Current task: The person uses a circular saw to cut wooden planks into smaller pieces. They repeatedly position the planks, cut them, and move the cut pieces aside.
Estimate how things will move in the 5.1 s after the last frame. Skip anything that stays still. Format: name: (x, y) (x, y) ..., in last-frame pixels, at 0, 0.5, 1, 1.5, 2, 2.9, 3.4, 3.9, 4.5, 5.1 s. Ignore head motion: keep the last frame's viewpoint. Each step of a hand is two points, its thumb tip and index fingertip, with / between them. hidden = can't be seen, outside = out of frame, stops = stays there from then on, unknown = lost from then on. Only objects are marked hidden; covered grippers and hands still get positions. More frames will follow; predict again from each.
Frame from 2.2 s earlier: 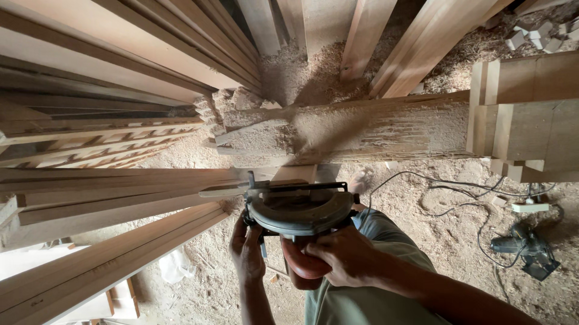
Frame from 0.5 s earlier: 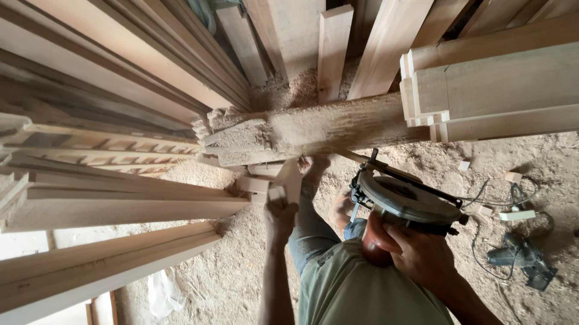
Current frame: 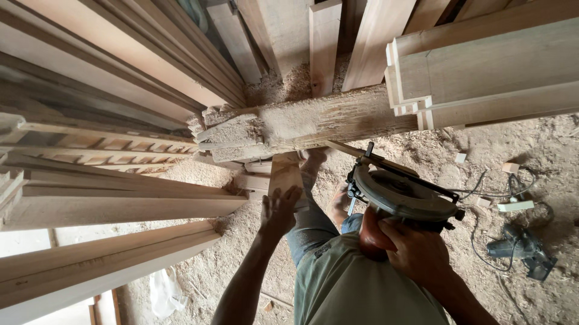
circular saw with red handle: (398, 200) (397, 196) (377, 171) (306, 168) (296, 167) (267, 170) (260, 174) (252, 177) (244, 180) (221, 185)
bundle of short wooden planks: (285, 176) (282, 163) (269, 159) (257, 158) stops
left hand: (292, 203)/(298, 188) (275, 173)/(279, 156) (245, 164)/(243, 151) (267, 180)/(252, 167) (258, 180)/(250, 167) (234, 181)/(231, 169) (228, 185)/(225, 176) (222, 186)/(219, 177) (215, 186)/(213, 177) (180, 197)/(179, 182)
right hand: (389, 248)/(381, 221) (387, 242)/(377, 214) (374, 217)/(364, 195) (314, 200)/(304, 184) (309, 201)/(299, 186) (270, 206)/(259, 189) (257, 209)/(252, 196) (251, 211)/(243, 196) (242, 211)/(234, 197) (226, 216)/(215, 203)

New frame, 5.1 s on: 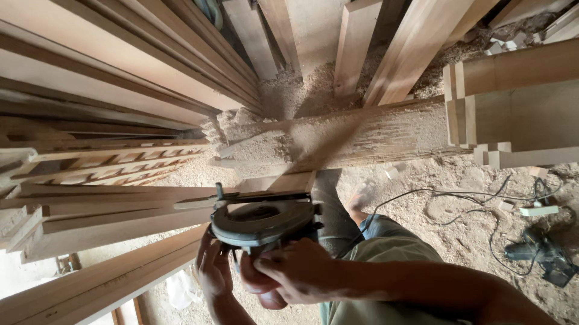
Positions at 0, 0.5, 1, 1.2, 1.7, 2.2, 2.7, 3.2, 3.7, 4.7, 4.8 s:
circular saw with red handle: (263, 233) (380, 219) (350, 217) (345, 214) (333, 214) (321, 214) (296, 218) (267, 220) (299, 233) (448, 229) (444, 226)
left hand: (217, 243)/(213, 223) (291, 238)/(283, 223) (303, 223)/(293, 205) (300, 223)/(292, 205) (289, 220)/(282, 205) (278, 222)/(270, 208) (256, 223)/(248, 210) (232, 226)/(225, 215) (248, 243)/(234, 222) (452, 271)/(480, 231) (453, 265)/(479, 227)
right hand: (277, 281)/(264, 267) (383, 273)/(370, 251) (370, 265)/(355, 248) (367, 259)/(355, 247) (363, 260)/(346, 247) (349, 260)/(332, 245) (318, 258)/(304, 248) (285, 260)/(275, 251) (322, 285)/(303, 268) (444, 292)/(429, 266) (441, 285)/(424, 260)

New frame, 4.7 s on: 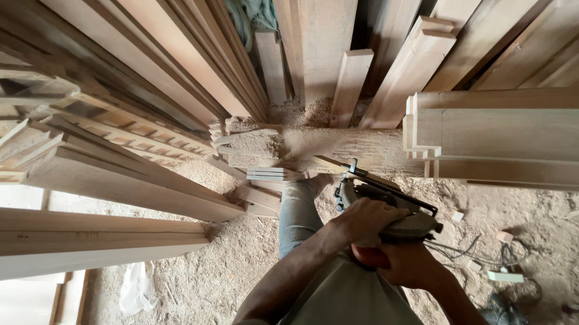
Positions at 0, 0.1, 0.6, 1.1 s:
circular saw with red handle: (385, 209) (381, 206) (401, 230) (441, 265)
bundle of short wooden planks: (273, 174) (273, 174) (275, 174) (318, 191)
left hand: (384, 246)/(408, 212) (385, 240)/(406, 206) (270, 163)/(265, 174) (352, 194)/(328, 196)
right hand: (375, 265)/(367, 242) (373, 257)/(364, 238) (393, 280)/(370, 243) (417, 287)/(417, 255)

